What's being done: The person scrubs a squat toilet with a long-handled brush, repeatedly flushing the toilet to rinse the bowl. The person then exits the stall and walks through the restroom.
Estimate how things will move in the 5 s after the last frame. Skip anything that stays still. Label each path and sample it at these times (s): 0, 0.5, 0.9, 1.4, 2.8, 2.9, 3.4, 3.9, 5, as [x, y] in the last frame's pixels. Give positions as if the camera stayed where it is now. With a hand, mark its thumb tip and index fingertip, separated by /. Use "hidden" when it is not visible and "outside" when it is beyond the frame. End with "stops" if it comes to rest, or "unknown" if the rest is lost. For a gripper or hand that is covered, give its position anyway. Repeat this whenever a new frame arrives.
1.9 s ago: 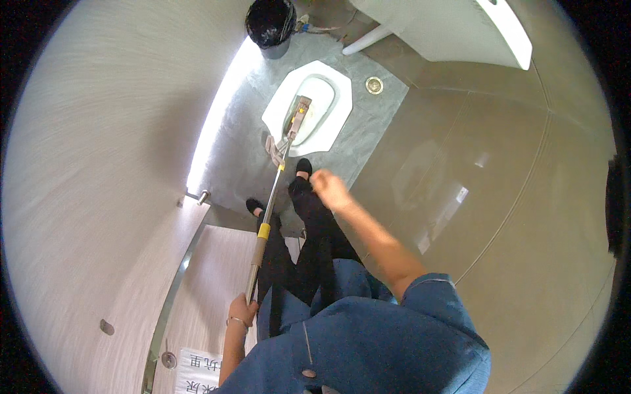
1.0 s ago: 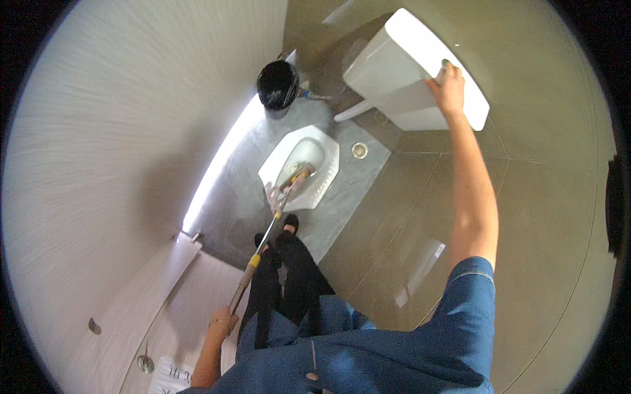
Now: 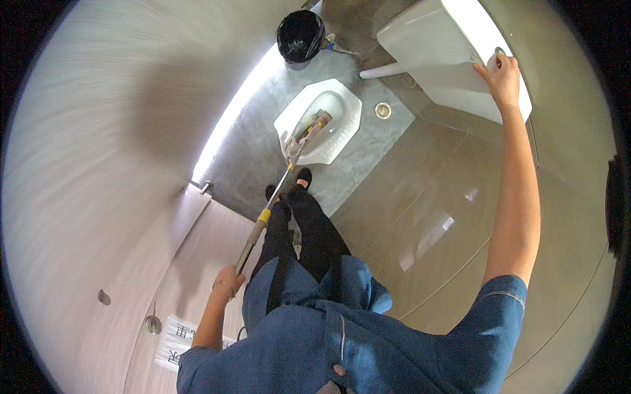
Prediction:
long-handled sponge mop with yellow trim: [264, 216] [262, 224] [264, 225] [266, 226] [300, 190] [302, 183] [299, 201] [280, 214] [260, 204]
left hand: [241, 278]/[234, 276] [238, 287]/[231, 284] [241, 290]/[234, 287] [244, 289]/[238, 286] [274, 255]/[266, 253] [274, 246]/[266, 244] [264, 275]/[257, 270] [242, 309]/[232, 304] [212, 294]/[207, 293]
right hand: [476, 63]/[496, 57] [475, 63]/[497, 56] [474, 63]/[496, 55] [474, 60]/[494, 52] [295, 182]/[294, 187] [297, 175]/[295, 180] [288, 198]/[285, 204] [272, 211]/[272, 216] [255, 200]/[255, 204]

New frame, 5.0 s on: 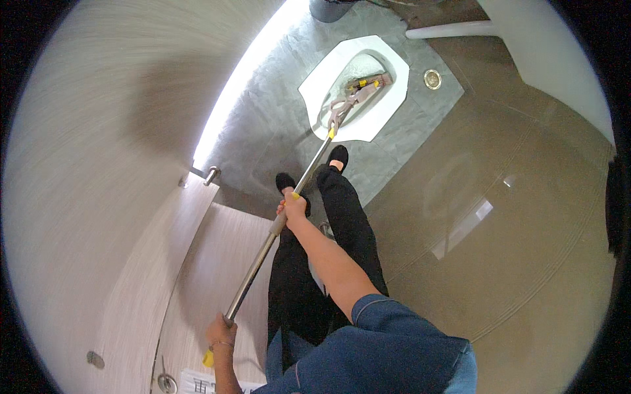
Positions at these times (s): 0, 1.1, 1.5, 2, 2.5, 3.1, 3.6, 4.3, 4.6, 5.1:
long-handled sponge mop with yellow trim: [295, 196] [314, 190] [304, 188] [306, 198] [306, 185] [313, 183] [297, 206] [300, 214] [309, 191] [309, 190]
left hand: [233, 323]/[225, 322] [271, 330]/[261, 327] [251, 329]/[241, 327] [258, 337]/[247, 334] [269, 328]/[259, 326] [264, 329]/[253, 327] [240, 342]/[233, 344] [252, 357]/[245, 358] [254, 338]/[246, 338] [256, 338]/[248, 338]
right hand: [286, 190]/[286, 195] [303, 192]/[304, 196] [293, 187]/[295, 192] [297, 197]/[299, 200] [298, 183]/[299, 188] [302, 183]/[303, 187] [287, 202]/[287, 206] [291, 212]/[293, 216] [298, 189]/[299, 194] [299, 189]/[300, 194]

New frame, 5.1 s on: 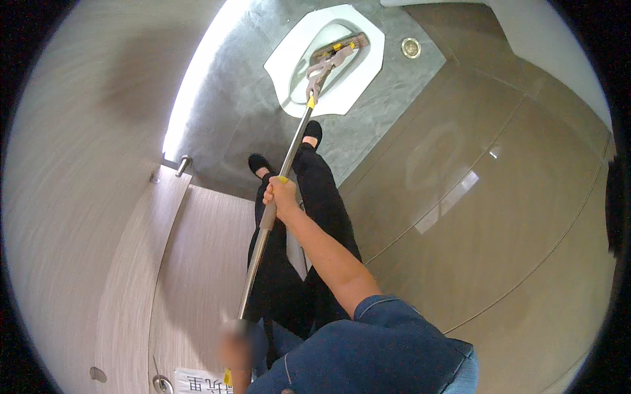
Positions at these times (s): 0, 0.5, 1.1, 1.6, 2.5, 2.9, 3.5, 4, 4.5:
long-handled sponge mop with yellow trim: [282, 179] [278, 176] [272, 185] [266, 182] [272, 174] [274, 174] [277, 180] [279, 180] [278, 215]
left hand: [242, 337]/[234, 338] [232, 336]/[225, 338] [225, 343]/[219, 346] [216, 345]/[211, 347] [224, 340]/[219, 343] [224, 340]/[218, 343] [238, 341]/[229, 341] [242, 335]/[234, 336] [243, 361]/[227, 352]
right hand: [271, 179]/[273, 184] [265, 175]/[267, 181] [259, 184]/[261, 184] [256, 181]/[259, 186] [260, 177]/[263, 182] [261, 177]/[262, 180] [265, 184]/[267, 188] [269, 180]/[270, 183] [266, 211]/[269, 214]

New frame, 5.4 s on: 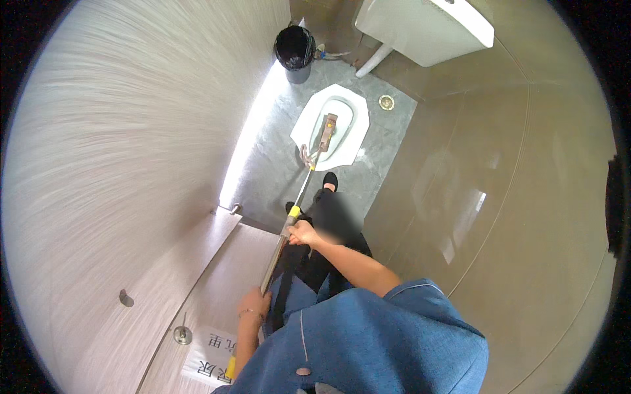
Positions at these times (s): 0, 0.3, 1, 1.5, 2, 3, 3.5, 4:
long-handled sponge mop with yellow trim: [295, 212] [291, 214] [306, 215] [295, 211] [301, 209] [308, 229] [310, 221] [306, 222]
left hand: [269, 293]/[259, 294] [262, 286]/[252, 286] [280, 304]/[267, 306] [284, 257]/[274, 263] [301, 237]/[293, 240] [302, 288]/[291, 284] [312, 274]/[303, 272] [310, 264]/[300, 266]
right hand: [287, 228]/[290, 231] [313, 220]/[318, 227] [315, 215]/[318, 224] [288, 210]/[289, 215] [299, 200]/[300, 207] [318, 149]/[326, 144] [289, 158]/[295, 156] [296, 187]/[297, 181]

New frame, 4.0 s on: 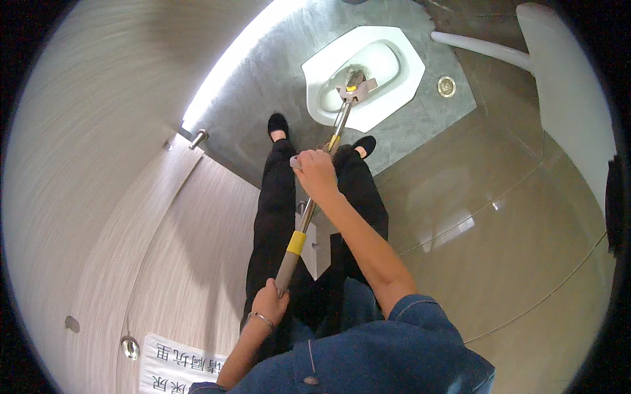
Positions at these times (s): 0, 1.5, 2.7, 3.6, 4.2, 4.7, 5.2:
long-handled sponge mop with yellow trim: [299, 236] [307, 255] [288, 256] [290, 226] [230, 184] [172, 255] [159, 301]
left hand: [288, 292]/[275, 288] [293, 312]/[278, 305] [256, 330]/[245, 321] [150, 379]/[140, 363] [146, 348]/[139, 341] [138, 380]/[134, 372] outside
right hand: [298, 170]/[303, 165] [308, 171]/[318, 171] [336, 163]/[330, 160] [331, 113]/[317, 119] [250, 138]/[249, 142] [183, 216]/[183, 218] [175, 232]/[177, 231]

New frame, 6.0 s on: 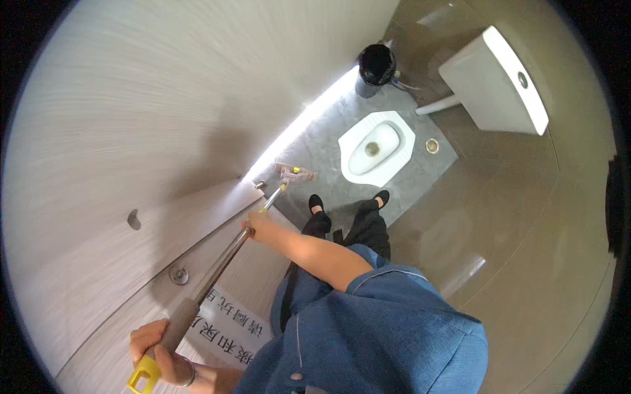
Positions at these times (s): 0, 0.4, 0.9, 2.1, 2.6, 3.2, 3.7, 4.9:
long-handled sponge mop with yellow trim: [260, 214] [365, 182] [412, 156] [416, 137] [411, 133] [406, 130] [410, 121] [362, 135]
left hand: [160, 344]/[158, 336] [174, 350]/[183, 350] [226, 278]/[241, 284] [345, 167]/[312, 259] [320, 92]/[292, 235] [228, 112]/[245, 228] [338, 79]/[302, 234] unknown
right hand: [250, 212]/[250, 214] [298, 188]/[297, 199] [515, 94]/[531, 85] [526, 113]/[535, 104] [525, 109]/[534, 100] [524, 104]/[533, 96] [522, 97]/[530, 88] [316, 156]/[303, 166]

